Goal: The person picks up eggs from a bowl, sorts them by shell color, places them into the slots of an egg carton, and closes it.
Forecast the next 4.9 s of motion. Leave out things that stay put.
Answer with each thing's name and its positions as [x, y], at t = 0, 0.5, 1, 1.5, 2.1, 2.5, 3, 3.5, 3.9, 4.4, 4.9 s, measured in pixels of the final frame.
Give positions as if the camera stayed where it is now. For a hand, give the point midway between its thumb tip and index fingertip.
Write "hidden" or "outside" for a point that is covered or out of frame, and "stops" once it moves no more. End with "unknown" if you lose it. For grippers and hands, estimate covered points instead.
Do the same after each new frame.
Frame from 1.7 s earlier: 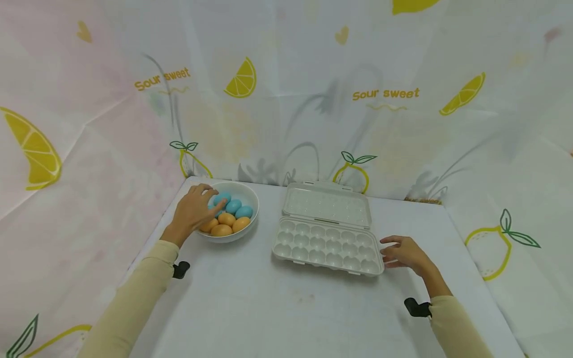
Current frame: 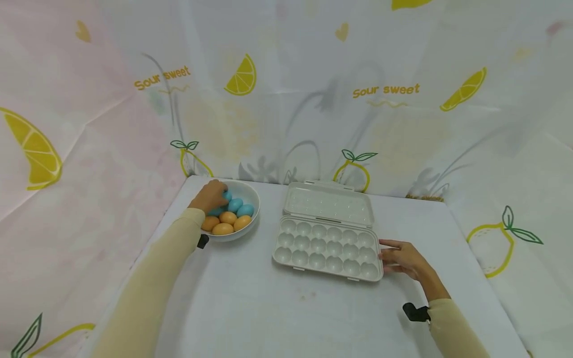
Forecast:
blue egg: [227, 196] [226, 197] [224, 195] [227, 188] [253, 188] [269, 197] [284, 212] [288, 222] [289, 227] stops
left hand: [219, 200] [220, 201] [221, 196] [224, 189] [251, 188] [267, 198] [282, 213] [287, 224] [288, 229] [287, 230] [282, 225]

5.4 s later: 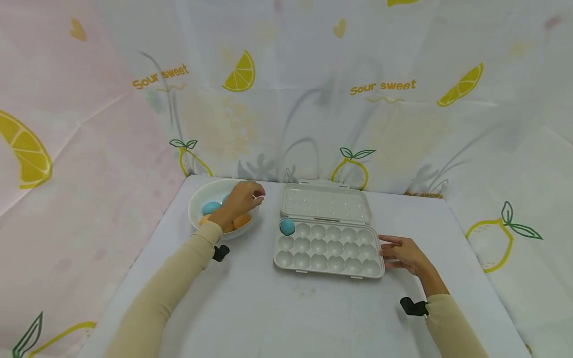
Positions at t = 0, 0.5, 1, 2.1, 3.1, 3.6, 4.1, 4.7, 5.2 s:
blue egg: [229, 201] [229, 201] hidden [236, 192] [265, 187] [290, 207] [299, 217] [305, 224] [305, 227]
left hand: [258, 198] [235, 190] [226, 199] [232, 193] [266, 188] [290, 209] [300, 221] [305, 227] [305, 230]

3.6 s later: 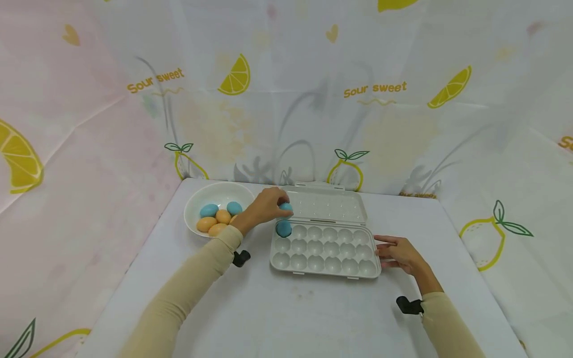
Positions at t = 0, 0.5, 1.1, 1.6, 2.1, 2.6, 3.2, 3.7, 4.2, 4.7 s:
blue egg: [286, 208] [295, 218] [300, 225] [301, 228] stops
left hand: [286, 210] [296, 222] [301, 228] [301, 231] [295, 223] [274, 203] [244, 196] [233, 201] [232, 204] [235, 205]

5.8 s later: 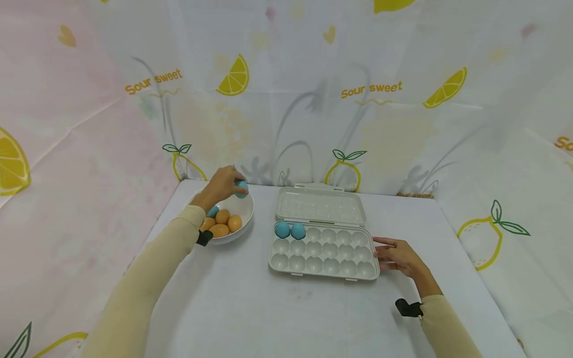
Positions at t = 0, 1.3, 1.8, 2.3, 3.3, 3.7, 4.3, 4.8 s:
blue egg: [241, 188] [304, 207] [314, 218] [316, 227] [316, 232] stops
left hand: [241, 187] [304, 210] [315, 221] [317, 230] [313, 231] [297, 213] [255, 193] [223, 198]

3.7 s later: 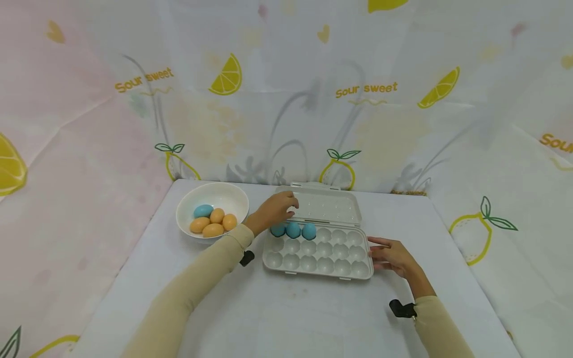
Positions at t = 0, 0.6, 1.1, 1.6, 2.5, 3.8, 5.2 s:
blue egg: [203, 211] [203, 211] [203, 211] [203, 211] [201, 214] [257, 184] [315, 212]
left hand: [292, 213] [249, 193] [217, 198] [204, 206] [205, 213] [257, 187] [317, 215]

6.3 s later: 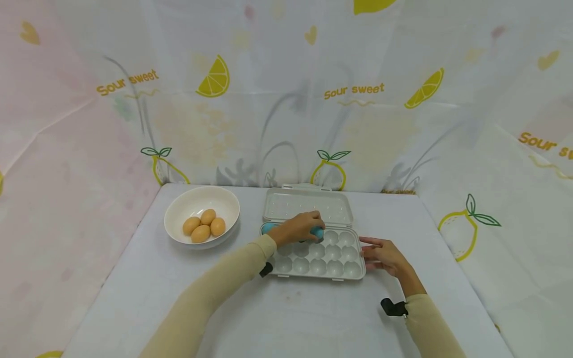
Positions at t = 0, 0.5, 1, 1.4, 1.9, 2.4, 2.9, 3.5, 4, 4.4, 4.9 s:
brown egg: [208, 216] [208, 216] [208, 216] [208, 216] [208, 216] [208, 216] [206, 219] [205, 214] [207, 207] [220, 201] [234, 208]
left hand: [318, 237] [316, 238] [309, 225] [271, 206] [223, 201] [210, 212] [206, 216] [206, 214] [208, 207] [221, 204] [236, 211]

